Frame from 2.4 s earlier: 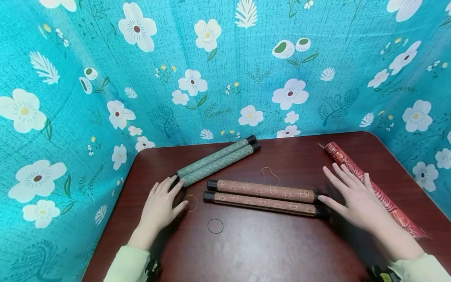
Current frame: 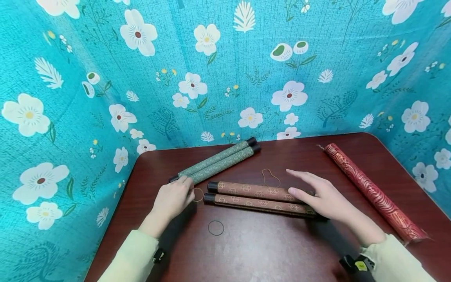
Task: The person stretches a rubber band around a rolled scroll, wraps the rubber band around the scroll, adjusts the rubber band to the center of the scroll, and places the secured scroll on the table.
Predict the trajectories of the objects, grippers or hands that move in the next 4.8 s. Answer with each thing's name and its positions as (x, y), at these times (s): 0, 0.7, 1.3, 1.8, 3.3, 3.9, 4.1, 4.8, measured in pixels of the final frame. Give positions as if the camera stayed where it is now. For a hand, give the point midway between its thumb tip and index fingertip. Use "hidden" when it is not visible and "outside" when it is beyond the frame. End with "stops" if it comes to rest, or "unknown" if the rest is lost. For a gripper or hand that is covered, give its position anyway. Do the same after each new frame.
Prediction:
yellow rubber band: (197, 195) (229, 181) (249, 175) (253, 173) (264, 168) (273, 171) (278, 170) (284, 174)
left hand: (194, 191) (224, 175) (246, 170) (253, 169) (262, 172) (249, 169) (238, 166) (228, 157)
right hand: (292, 181) (275, 175) (262, 172) (261, 172) (268, 161) (274, 160) (276, 161) (281, 171)

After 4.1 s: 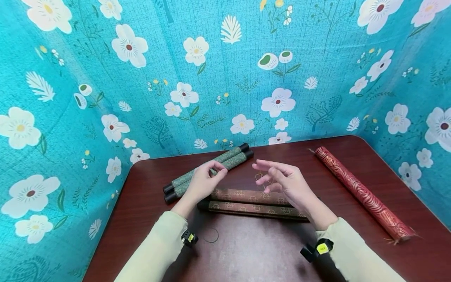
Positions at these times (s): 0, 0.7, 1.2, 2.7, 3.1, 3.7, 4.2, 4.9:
green patterned scroll: (209, 172) (208, 170) (209, 171) (209, 171) (207, 170) (205, 164) (209, 162) (213, 162)
yellow rubber band: (268, 173) (274, 177) (278, 179) (279, 184) (279, 182) (283, 178) (291, 167) (290, 157)
left hand: (230, 171) (221, 163) (218, 164) (219, 168) (217, 167) (219, 162) (223, 161) (224, 163)
right hand: (266, 165) (271, 174) (275, 177) (277, 183) (276, 183) (281, 177) (289, 167) (289, 157)

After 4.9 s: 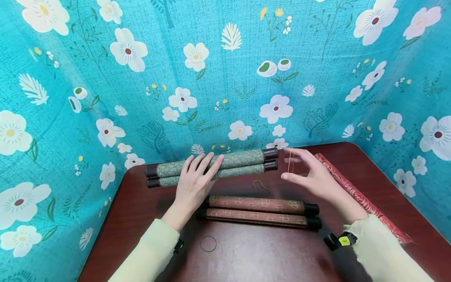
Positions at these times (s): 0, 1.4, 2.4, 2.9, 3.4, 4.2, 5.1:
green patterned scroll: (212, 168) (217, 171) (215, 169) (217, 170) (220, 170) (223, 167) (223, 162)
yellow rubber band: (290, 163) (266, 167) (266, 162) (263, 161) (257, 164) (256, 167) (260, 161)
right hand: (288, 163) (267, 167) (273, 166) (265, 168) (260, 177) (257, 188) (262, 174)

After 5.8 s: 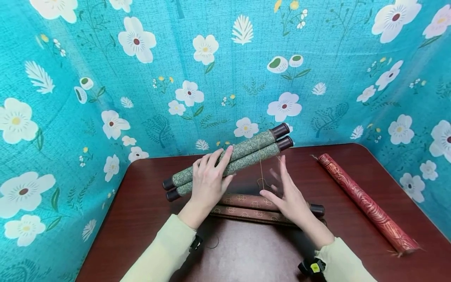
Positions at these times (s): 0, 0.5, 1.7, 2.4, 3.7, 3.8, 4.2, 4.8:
green patterned scroll: (228, 162) (228, 169) (231, 177) (232, 176) (232, 181) stops
yellow rubber band: (261, 163) (268, 168) (279, 158) (279, 158) (280, 167) stops
left hand: (238, 161) (239, 167) (243, 174) (243, 175) (241, 180) stops
right hand: (276, 174) (277, 175) (283, 160) (284, 158) (280, 170) (283, 170) stops

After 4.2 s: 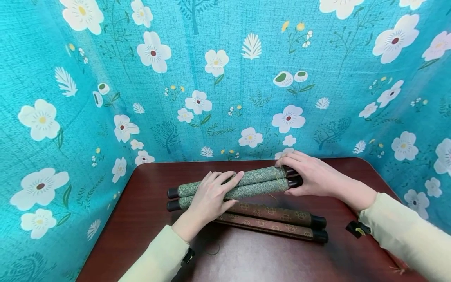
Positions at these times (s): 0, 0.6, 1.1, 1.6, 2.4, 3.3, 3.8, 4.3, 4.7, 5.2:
green patterned scroll: (235, 186) (234, 186) (234, 189) (233, 186) (235, 183) (236, 181) (239, 181) (239, 180) (244, 178) (252, 176)
yellow rubber band: (283, 177) (284, 179) (284, 184) (282, 180) (285, 181) (284, 179) (280, 181) (283, 179) (286, 177) (293, 175)
right hand: (285, 180) (286, 182) (283, 187) (285, 182) (286, 181) (286, 181) (280, 180) (284, 179) (289, 178) (297, 174)

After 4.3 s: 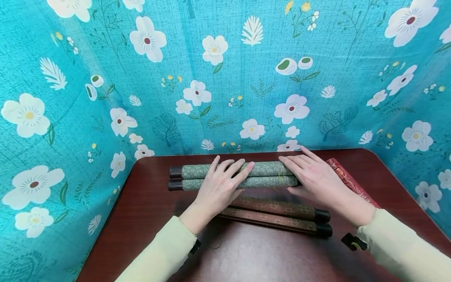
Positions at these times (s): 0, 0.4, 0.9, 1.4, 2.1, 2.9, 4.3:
green patterned scroll: (240, 175) (246, 173) (254, 170) (253, 168) stops
yellow rubber band: (286, 174) (290, 171) (297, 169) (296, 167) (296, 166) (292, 168) (288, 167)
left hand: (252, 178) (251, 177) (242, 175) (243, 173) (247, 174) (245, 171) (244, 170)
right hand: (287, 174) (293, 172) (301, 168) (302, 166) (295, 167) (292, 165) (287, 165)

